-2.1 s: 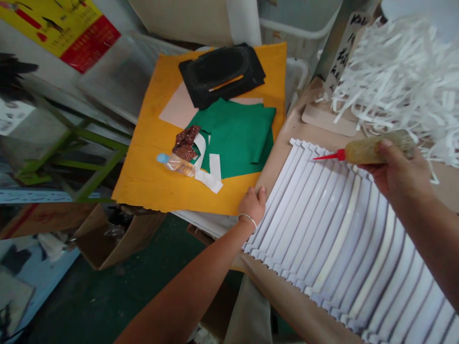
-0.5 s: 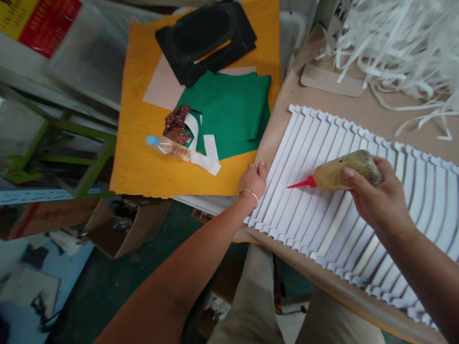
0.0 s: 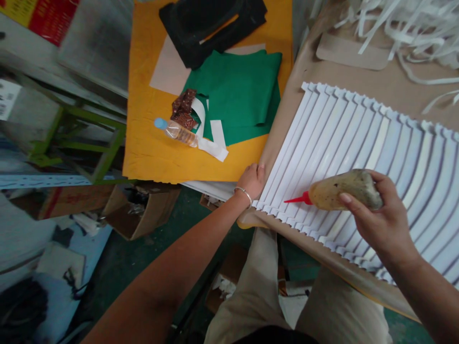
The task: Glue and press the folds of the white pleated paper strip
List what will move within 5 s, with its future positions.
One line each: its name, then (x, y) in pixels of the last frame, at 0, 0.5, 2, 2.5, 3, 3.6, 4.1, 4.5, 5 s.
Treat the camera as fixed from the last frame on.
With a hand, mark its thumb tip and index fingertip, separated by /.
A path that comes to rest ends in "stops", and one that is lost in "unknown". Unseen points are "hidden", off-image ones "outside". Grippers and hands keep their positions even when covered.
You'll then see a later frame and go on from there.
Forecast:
glue squeeze bottle with red nozzle: (343, 191) (424, 135) hidden (331, 186) (395, 113) (380, 73) (353, 117) (338, 148) (318, 189)
left hand: (263, 166)/(263, 174) (250, 182)/(256, 191) stops
right hand: (339, 200)/(356, 174) (416, 145)/outside unknown

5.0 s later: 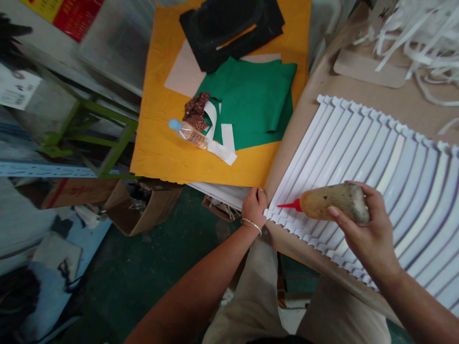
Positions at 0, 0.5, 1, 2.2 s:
glue squeeze bottle with red nozzle: (331, 203) (406, 116) (389, 90) (335, 181)
right hand: (328, 209)/(348, 185) (401, 122)/(437, 101) (391, 84)/(423, 77) (334, 186)/(350, 172)

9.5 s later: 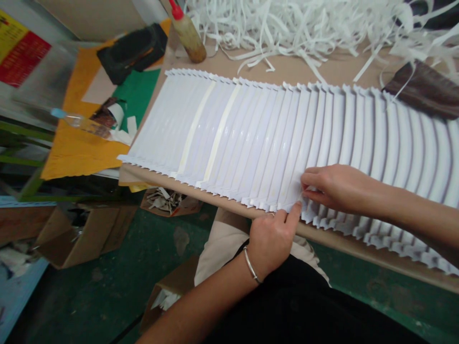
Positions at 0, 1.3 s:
narrow white strip: (301, 195) (309, 159)
right hand: (306, 193)/(312, 194) (324, 112)/(326, 113)

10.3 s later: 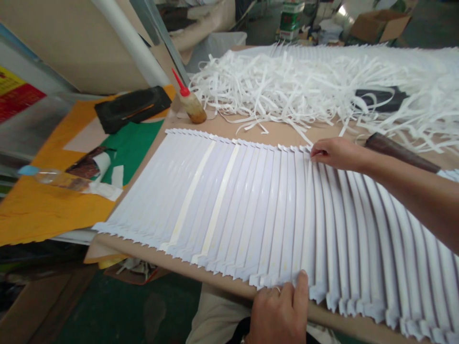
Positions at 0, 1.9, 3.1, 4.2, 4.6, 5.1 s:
narrow white strip: (307, 212) (297, 218) stops
narrow white strip: hidden hidden (314, 300) (300, 253) (300, 229) (300, 226)
left hand: (295, 298)/(304, 274) (297, 305)/(313, 296) (304, 310)/(308, 317) (292, 297)/(297, 273) (290, 297)/(297, 274) (287, 298)/(297, 274)
right hand: (313, 159)/(313, 160) (368, 147)/(372, 156) (325, 300)/(327, 302) (305, 237)/(307, 240) (304, 196)/(304, 197) (302, 192)/(304, 191)

